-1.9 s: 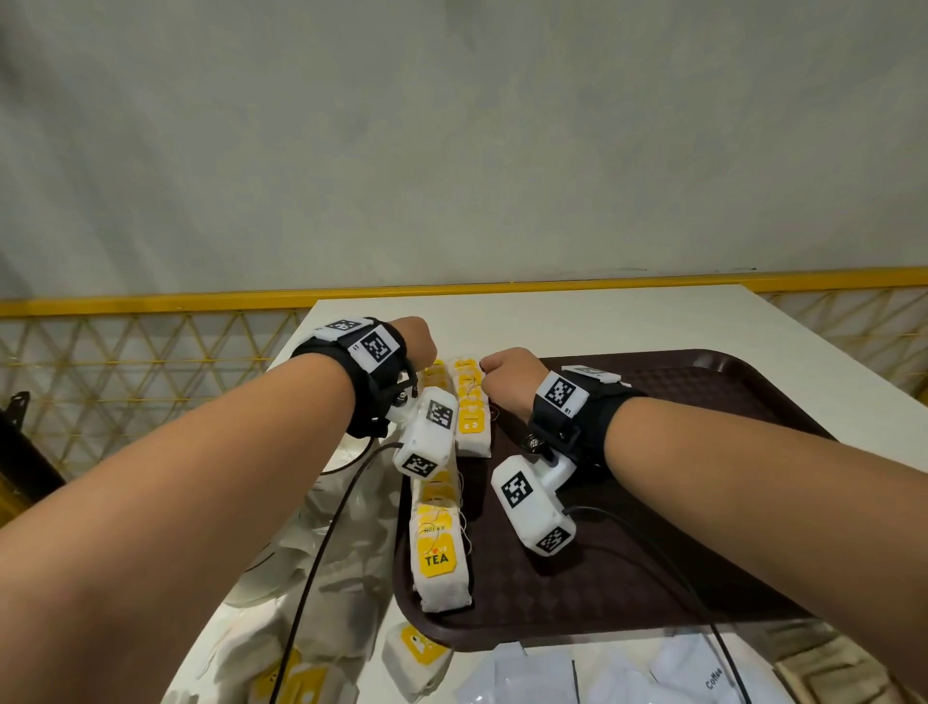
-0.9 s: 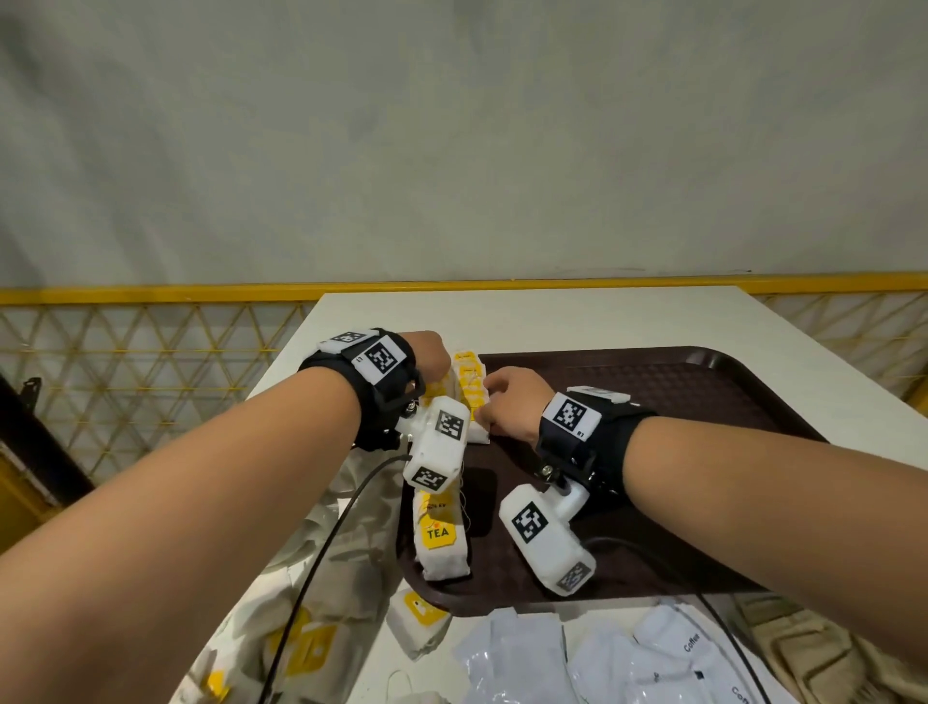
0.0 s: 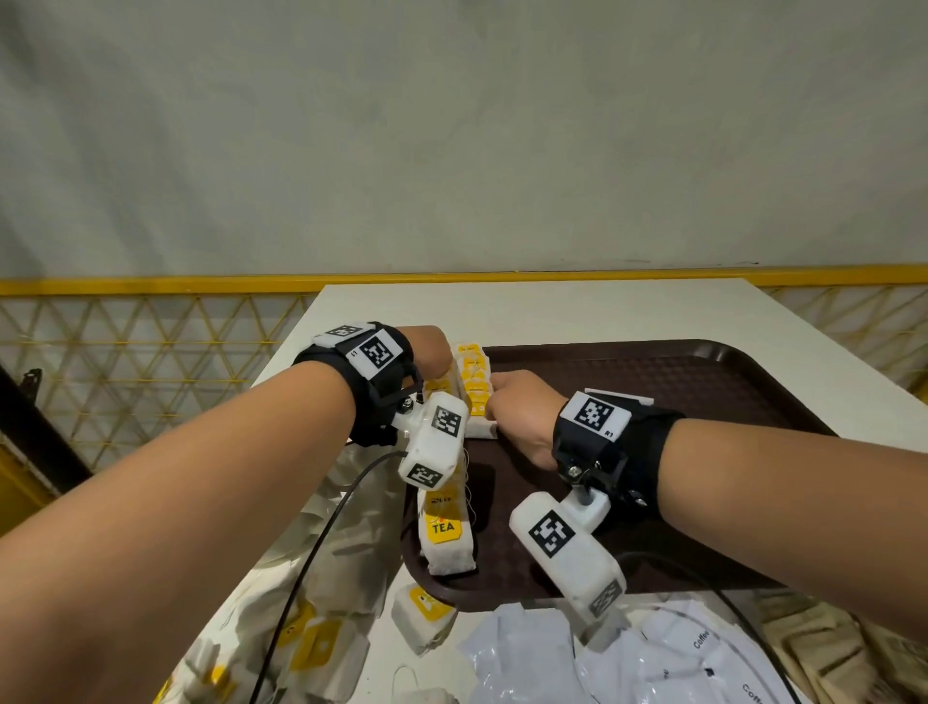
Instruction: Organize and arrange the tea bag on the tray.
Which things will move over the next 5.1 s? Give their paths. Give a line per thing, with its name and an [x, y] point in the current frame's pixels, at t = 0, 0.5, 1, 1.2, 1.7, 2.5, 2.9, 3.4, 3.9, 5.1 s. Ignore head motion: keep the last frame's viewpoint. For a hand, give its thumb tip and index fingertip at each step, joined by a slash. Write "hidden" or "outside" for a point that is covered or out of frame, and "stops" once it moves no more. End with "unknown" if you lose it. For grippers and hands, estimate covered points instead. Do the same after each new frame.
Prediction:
bunch of yellow-tagged tea bags: hidden hidden hidden hidden outside [187, 701] [201, 700] [407, 467] [537, 492] [545, 519]
stack of yellow-tagged tea bags: [423, 615] [423, 615] [423, 615] [423, 615] outside outside outside [554, 515] [659, 525] [634, 452]
left hand: [434, 361]/[440, 356] [431, 357]/[435, 354] [431, 355]/[430, 356] [433, 304]/[436, 308] outside/[270, 697] [201, 657]/[208, 654] [208, 665]/[216, 651] [359, 446]/[344, 440] [505, 475]/[516, 463] [524, 496]/[527, 484]

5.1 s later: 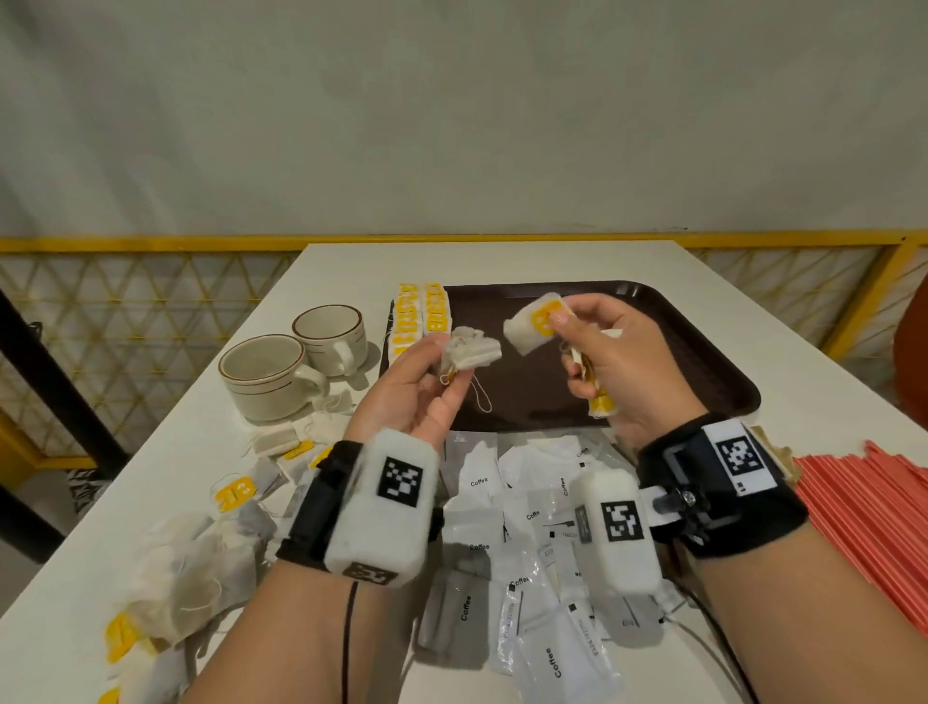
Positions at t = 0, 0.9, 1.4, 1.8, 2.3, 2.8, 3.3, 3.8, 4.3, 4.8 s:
bunch of yellow-tagged tea bags: [467, 353] [413, 362] [401, 378] [406, 383] [451, 410] [443, 406] [450, 401] [460, 378] [462, 366] [446, 361]
stack of yellow-tagged tea bags: [536, 324] [500, 381] [473, 414] [471, 417] [505, 382] [471, 353] [517, 348] [514, 396] [506, 413] [509, 403]
left hand: [452, 335]/[456, 331] [399, 351]/[393, 325] [395, 333]/[409, 335] [405, 330]/[419, 334] [468, 375]/[476, 366] [464, 363]/[473, 348] [457, 351]/[467, 347] [460, 363]/[454, 337] [478, 368]/[474, 325] [456, 359]/[456, 323]
right hand: [553, 314]/[550, 310] [499, 359]/[489, 350] [454, 407]/[462, 405] [448, 411]/[452, 402] [476, 360]/[476, 361] [492, 354]/[488, 351] [534, 328]/[528, 312] [518, 371]/[504, 343] [506, 388]/[493, 378] [510, 383]/[497, 381]

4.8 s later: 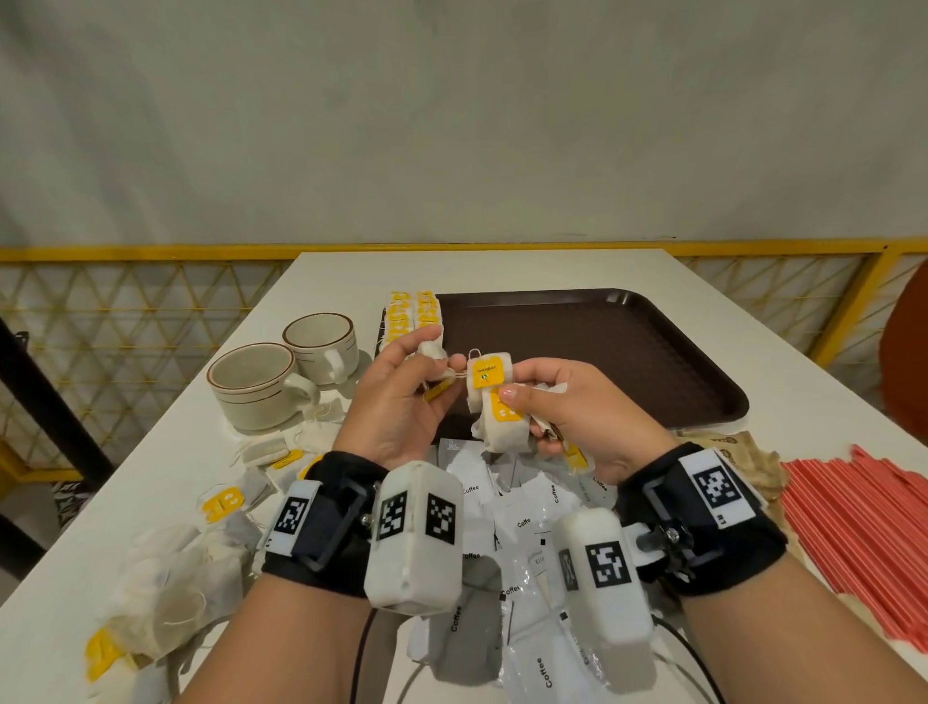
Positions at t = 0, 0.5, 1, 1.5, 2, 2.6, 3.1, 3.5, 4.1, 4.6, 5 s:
bunch of yellow-tagged tea bags: [436, 369] [449, 386] [438, 382] [443, 393] [447, 385] [427, 386] [464, 408] [459, 362] [446, 376] [435, 387] [456, 358]
stack of yellow-tagged tea bags: [500, 411] [503, 410] [494, 399] [513, 375] [481, 411] [512, 389] [519, 400] [504, 404] [506, 382] [514, 380] [491, 404]
left hand: [447, 367]/[446, 331] [476, 363]/[457, 363] [462, 369]/[445, 362] [456, 339]/[463, 357] [455, 373]/[467, 350] [427, 390]/[449, 349] [497, 409]/[493, 403] [455, 372]/[453, 363] [485, 378]/[487, 370] [431, 379]/[448, 336] [460, 373]/[455, 334]
right hand: [501, 390]/[488, 388] [502, 385]/[490, 382] [499, 386]/[498, 375] [517, 361]/[514, 357] [478, 397]/[478, 391] [509, 370]/[507, 364] [514, 379]/[510, 374] [508, 389]/[497, 372] [507, 364]/[500, 341] [520, 359]/[510, 343] [496, 384]/[470, 365]

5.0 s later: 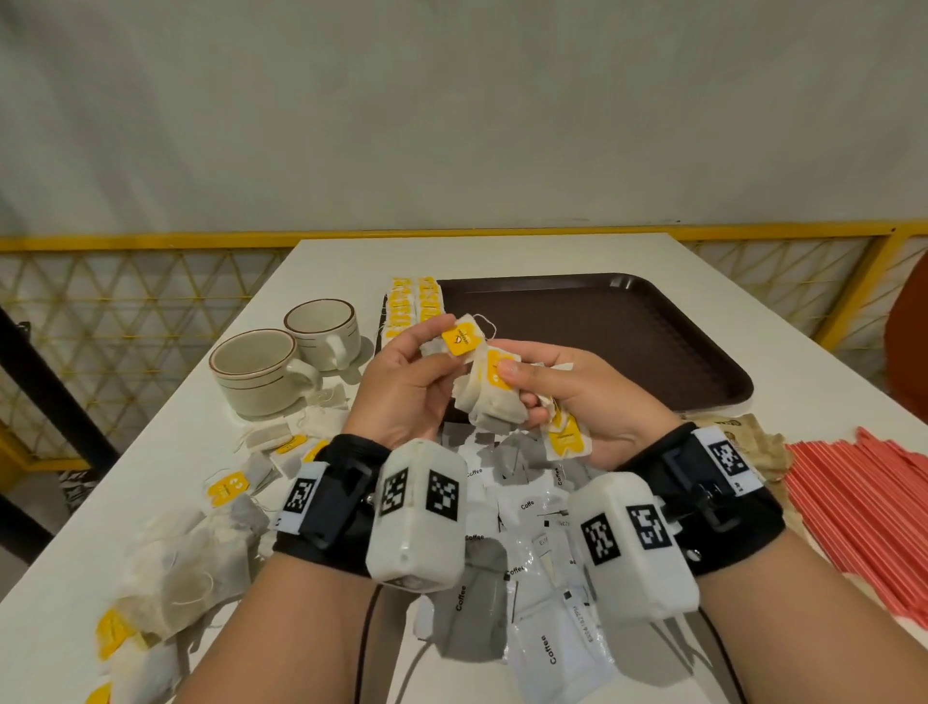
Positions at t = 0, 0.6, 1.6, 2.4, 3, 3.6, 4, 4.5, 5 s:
bunch of yellow-tagged tea bags: [458, 341] hidden [475, 335] [507, 391] [535, 439] [481, 372] [457, 362] [478, 408] [471, 375]
stack of yellow-tagged tea bags: [494, 388] [513, 369] [512, 374] [505, 378] [584, 353] [542, 340] [549, 341] [518, 369] [535, 384]
left hand: [462, 356]/[457, 317] [479, 364]/[485, 357] [461, 356]/[469, 337] [518, 360]/[500, 324] [561, 372]/[571, 408] [470, 339]/[485, 346] [442, 325]/[456, 334] [490, 330]/[505, 347] [462, 339]/[465, 344]
right hand: [499, 366]/[473, 349] [522, 347]/[518, 341] [528, 349]/[495, 320] [512, 359]/[503, 354] [581, 306]/[573, 295] [536, 333]/[533, 304] [541, 324]/[535, 312] [503, 349]/[498, 342] [526, 371]/[512, 332]

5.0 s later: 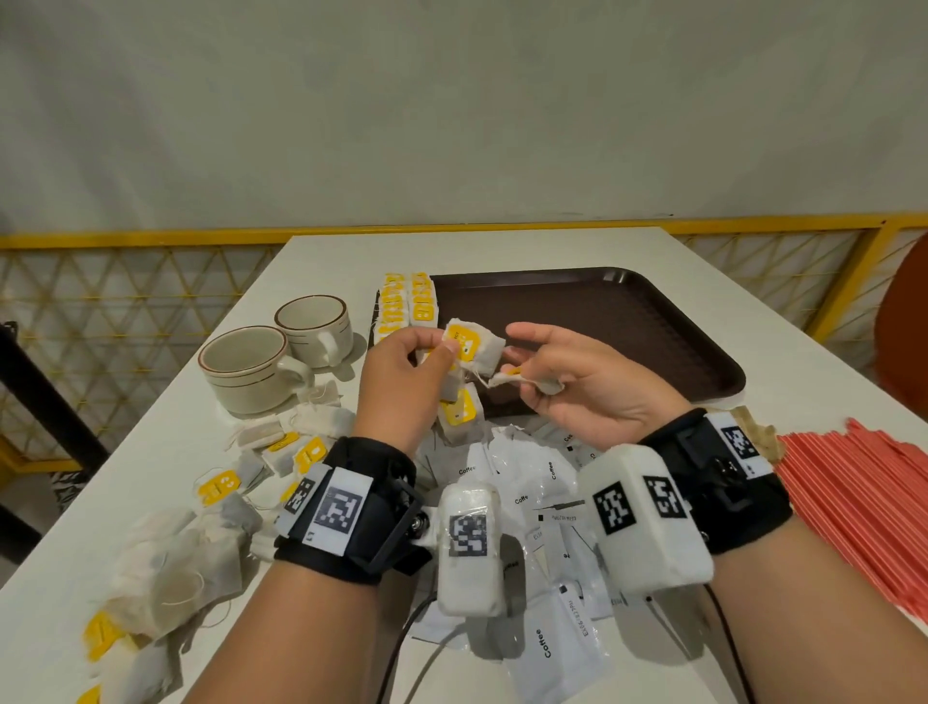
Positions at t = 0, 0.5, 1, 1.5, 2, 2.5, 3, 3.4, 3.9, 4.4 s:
bunch of yellow-tagged tea bags: [464, 370] [465, 371] [472, 404] [473, 392] [470, 379] [387, 284] [429, 297] [424, 293] [415, 286] [429, 312]
stack of yellow-tagged tea bags: [528, 379] [538, 339] [511, 368] [526, 365] [497, 432] [502, 361] [446, 341] [433, 365] [433, 364] [436, 375]
left hand: [454, 335]/[458, 339] [454, 337]/[459, 340] [488, 354]/[495, 353] [468, 357]/[489, 350] [466, 356]/[485, 347] [395, 263]/[389, 244] [429, 294]/[429, 285] [422, 280]/[425, 272] [413, 265]/[416, 263] [422, 302]/[429, 296]
right hand: [519, 366]/[505, 326] [532, 320]/[527, 318] [502, 370]/[501, 320] [517, 348]/[524, 349] [488, 425]/[490, 415] [493, 346]/[491, 340] [446, 334]/[437, 323] [437, 313]/[442, 323] [431, 347]/[432, 317] [463, 323]/[457, 321]

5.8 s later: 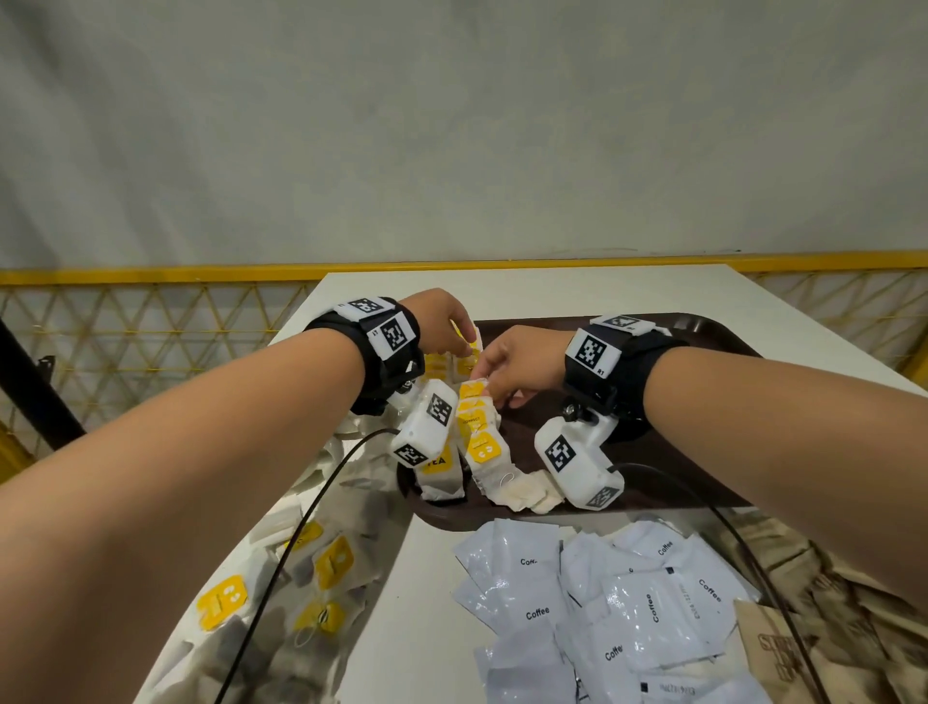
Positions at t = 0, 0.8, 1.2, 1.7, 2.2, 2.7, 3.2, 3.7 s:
bunch of yellow-tagged tea bags: [467, 353] [471, 377] stops
left hand: [471, 348]/[471, 338] [465, 367]/[466, 359] [454, 357]/[456, 353] [461, 378]/[460, 374] [467, 415]/[466, 410] [466, 413]/[465, 410] [466, 378]/[466, 377] [467, 352]/[462, 352]
right hand: [476, 399]/[471, 393] [487, 372]/[483, 358] [496, 393]/[489, 392] [491, 408]/[490, 404] [481, 425]/[481, 395] [490, 408]/[483, 379] [494, 407]/[489, 391] [476, 394]/[493, 385]

